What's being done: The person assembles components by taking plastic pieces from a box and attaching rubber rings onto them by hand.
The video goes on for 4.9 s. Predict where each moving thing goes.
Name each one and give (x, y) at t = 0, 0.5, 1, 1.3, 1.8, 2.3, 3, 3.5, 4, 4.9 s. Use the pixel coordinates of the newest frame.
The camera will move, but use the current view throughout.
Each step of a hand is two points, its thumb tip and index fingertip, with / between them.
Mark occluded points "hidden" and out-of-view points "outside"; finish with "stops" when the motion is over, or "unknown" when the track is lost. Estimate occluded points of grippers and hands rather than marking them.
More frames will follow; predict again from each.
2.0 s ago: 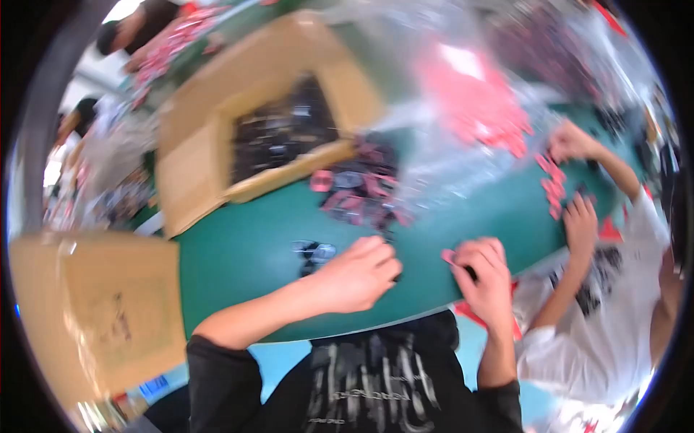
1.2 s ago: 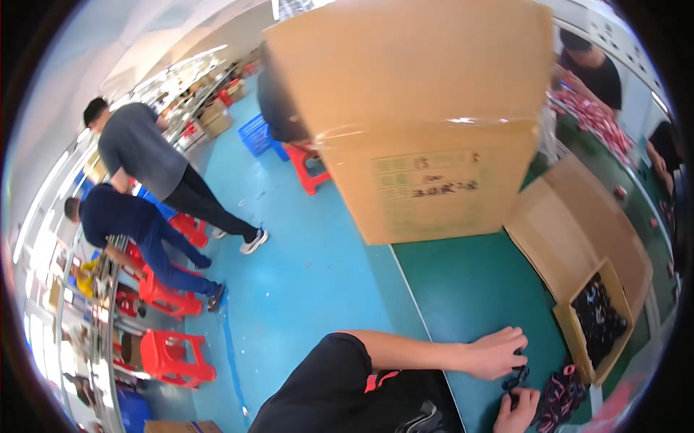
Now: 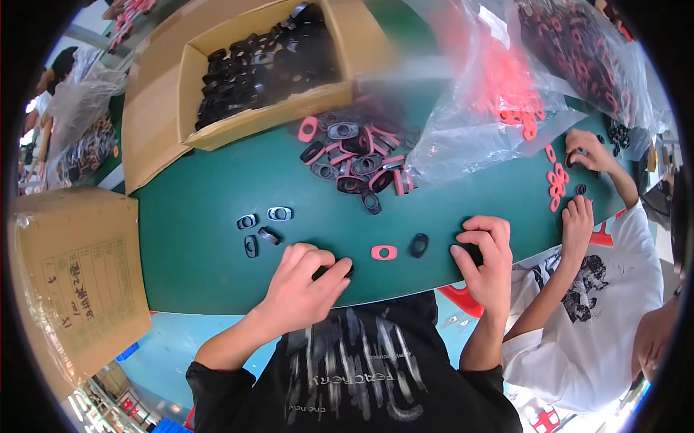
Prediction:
black oval plastic piece: (419, 245) (417, 245) (447, 239) (528, 173) (519, 178) (422, 244) (422, 241) (424, 240) (422, 248) (425, 243)
black oval plastic piece: (345, 271) (345, 268) (381, 253) (376, 253) (393, 252) (394, 253) hidden hidden hidden hidden
left hand: (342, 285)/(349, 261) (340, 279)/(347, 258) (373, 265)/(385, 248) (366, 263)/(379, 246) (388, 261)/(391, 249) (390, 261)/(387, 249) (372, 264)/(373, 256) (368, 259)/(369, 252) (371, 256)/(373, 245) (360, 258)/(373, 234)
right hand: (456, 251)/(463, 240) (418, 256)/(414, 235) (437, 248)/(443, 226) (516, 179)/(529, 170) (515, 182)/(525, 174) (416, 245)/(421, 227) (412, 243)/(417, 225) (411, 243)/(418, 224) (414, 253)/(418, 232) (415, 245)/(420, 226)

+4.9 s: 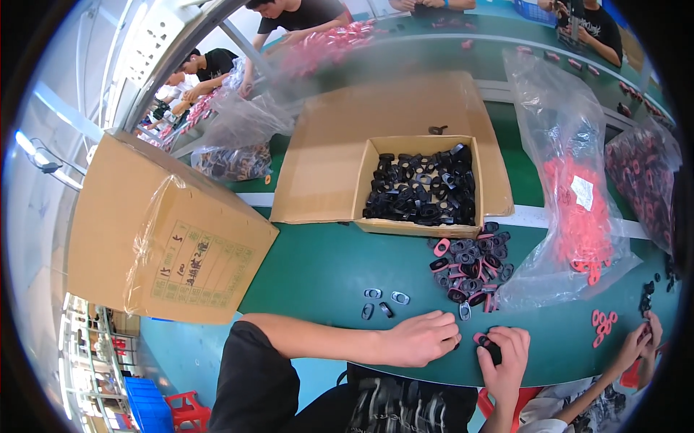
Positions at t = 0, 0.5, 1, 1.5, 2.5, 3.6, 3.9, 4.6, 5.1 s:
black oval plastic piece: (491, 350) (531, 359) hidden hidden hidden hidden hidden hidden hidden
black oval plastic piece: hidden hidden (520, 350) (483, 342) hidden hidden hidden hidden hidden
glossy black plastic piece: (373, 293) (373, 293) (373, 293) hidden hidden (426, 325) (430, 330) (438, 326) (455, 340)
pink rubber ring: hidden hidden hidden hidden hidden (590, 320) (583, 314) (479, 342) (464, 343)
left hand: (441, 349)/(458, 335) (470, 291)/(486, 270) (381, 276)/(392, 258) (391, 279)/(395, 267) (378, 287)/(379, 274) (419, 333)/(423, 319) (421, 339)/(432, 324) (432, 338)/(440, 318) (444, 346)/(453, 333)
right hand: (483, 352)/(492, 339) (522, 361)/(534, 348) (513, 365)/(531, 343) (481, 352)/(485, 336) (532, 297)/(541, 289) (584, 327)/(600, 315) (576, 320)/(583, 318) (483, 339)/(493, 335) (461, 352)/(469, 344)

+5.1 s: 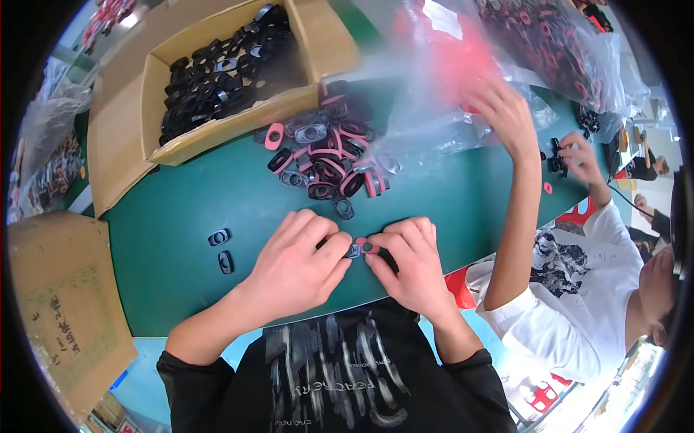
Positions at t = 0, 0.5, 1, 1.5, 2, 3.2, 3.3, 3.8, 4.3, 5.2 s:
glossy black plastic piece: (219, 237) (219, 237) (219, 237) (219, 237) (219, 237) hidden hidden (261, 223) (315, 253) hidden
pink rubber ring: hidden hidden hidden hidden hidden hidden hidden (454, 186) (365, 259) hidden
left hand: (343, 262)/(345, 241) (329, 265)/(334, 245) (351, 267)/(357, 252) (348, 269)/(355, 254) (351, 273)/(358, 260) (270, 256)/(264, 211) (267, 253)/(261, 211) (262, 240)/(252, 214) (305, 260)/(311, 240) (356, 269)/(369, 261)
right hand: (368, 257)/(373, 245) (351, 262)/(356, 245) (376, 269)/(381, 248) (372, 269)/(375, 244) (375, 271)/(379, 245) (429, 182)/(443, 165) (432, 182)/(443, 167) (452, 204)/(456, 187) (375, 267)/(378, 240) (410, 243)/(411, 234)

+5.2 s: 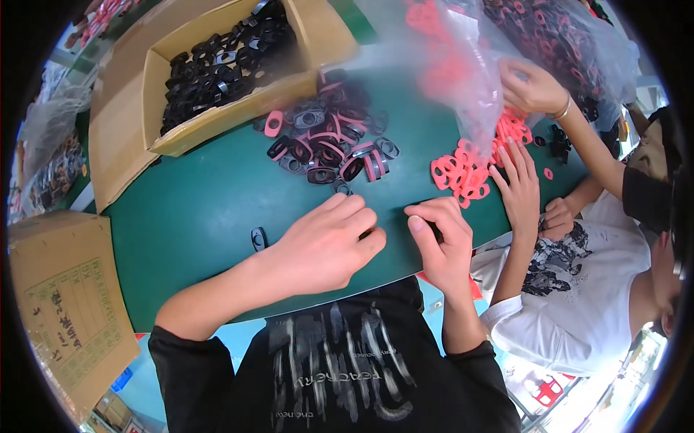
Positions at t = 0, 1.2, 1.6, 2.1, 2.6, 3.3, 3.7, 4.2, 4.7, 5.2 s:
pink rubber ring: hidden (432, 185) (403, 230) (386, 231) (376, 233) (358, 236) (358, 236) (358, 236) hidden hidden
pink rubber ring: hidden hidden hidden hidden hidden hidden (436, 167) (404, 194) (401, 208) (401, 208)
black oval plastic piece: hidden hidden hidden hidden hidden (400, 224) (426, 201) (406, 225) (428, 231) (421, 224)
glossy black plastic piece: hidden hidden hidden hidden hidden (300, 241) (316, 246) (340, 253) (360, 239) (357, 234)
left hand: (356, 248)/(368, 240) (358, 252)/(360, 246) (360, 254)/(356, 247) (322, 155)/(339, 116) (260, 252)/(263, 224) (287, 233)/(293, 219) (295, 260)/(304, 234) (328, 263)/(337, 243) (350, 248)/(359, 232) (345, 244)/(354, 227)
right hand: (408, 221)/(408, 212) (430, 194)/(436, 178) (406, 238)/(409, 226) (391, 243)/(391, 224) (336, 239)/(329, 224) (404, 238)/(407, 211) (417, 209)/(427, 190) (401, 235)/(407, 216) (427, 243)/(429, 220) (424, 239)/(429, 212)

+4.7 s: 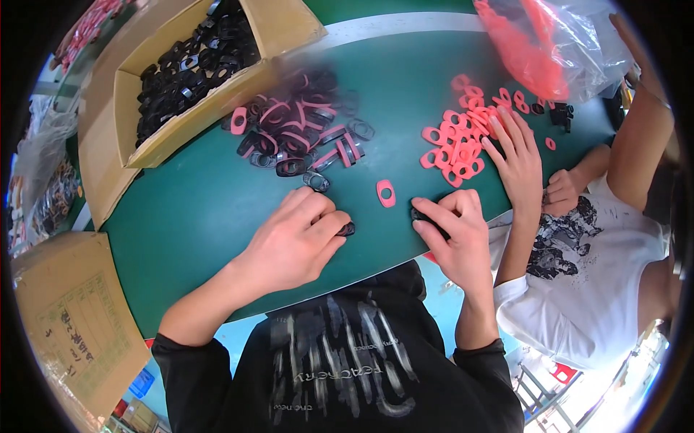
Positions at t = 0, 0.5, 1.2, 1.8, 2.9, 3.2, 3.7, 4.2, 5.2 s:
pink rubber ring: (386, 194) (386, 194) (386, 194) hidden hidden hidden (357, 193) stops
black oval plastic piece: (421, 215) (411, 208) (430, 193) (392, 191) (396, 182) (402, 186) (366, 195) (376, 191) (366, 195)
right hand: (421, 228)/(420, 204) (416, 224)/(419, 195) (423, 208)/(432, 185) (383, 199)/(396, 184) (386, 188)/(401, 178) (390, 193)/(411, 188) (366, 206)/(364, 185) (380, 204)/(374, 179) (373, 207)/(366, 182)

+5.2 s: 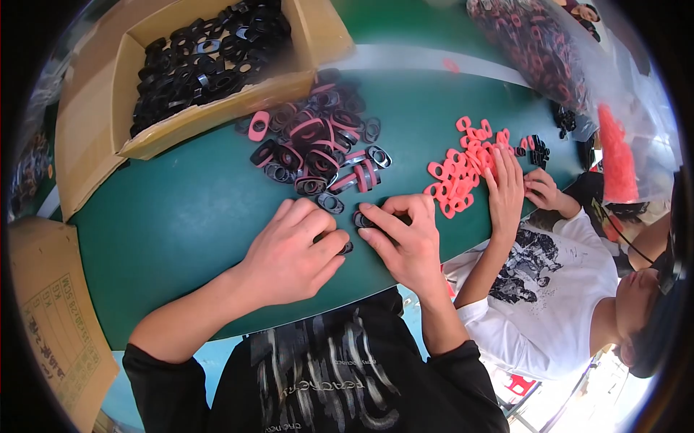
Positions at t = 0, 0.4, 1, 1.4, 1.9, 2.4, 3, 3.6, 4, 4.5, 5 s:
black oval plastic piece: (363, 220) (368, 220) (363, 219) (356, 217) (339, 221) hidden hidden hidden hidden hidden hidden
glossy black plastic piece: (345, 248) (348, 247) (344, 248) (338, 245) (324, 241) (329, 240) hidden hidden hidden hidden hidden
pink rubber ring: (451, 66) (451, 66) (451, 66) (451, 66) (451, 66) (451, 66) (411, 133) (349, 234) (371, 234) (362, 238) (362, 237)
handful of black plastic pieces: hidden hidden hidden hidden hidden hidden hidden (199, 68) (207, 66) (300, 235) (312, 244)
left hand: (335, 260)/(340, 242) (336, 261)/(339, 243) (334, 260)/(340, 242) (329, 259)/(336, 241) (316, 254)/(326, 239) (318, 251)/(326, 235) (323, 156)/(330, 129) (195, 75)/(196, 52) (207, 71)/(207, 57) (301, 253)/(309, 239) (306, 257)/(319, 239)
right hand: (367, 231)/(366, 208) (369, 233)/(370, 208) (367, 232)/(368, 207) (365, 229)/(365, 213) (345, 227)/(348, 207) (403, 71)/(420, 45) (433, 67)/(438, 62) (349, 229)/(350, 220) (381, 249)/(390, 229) (358, 246)/(365, 228) (365, 247)/(366, 228)

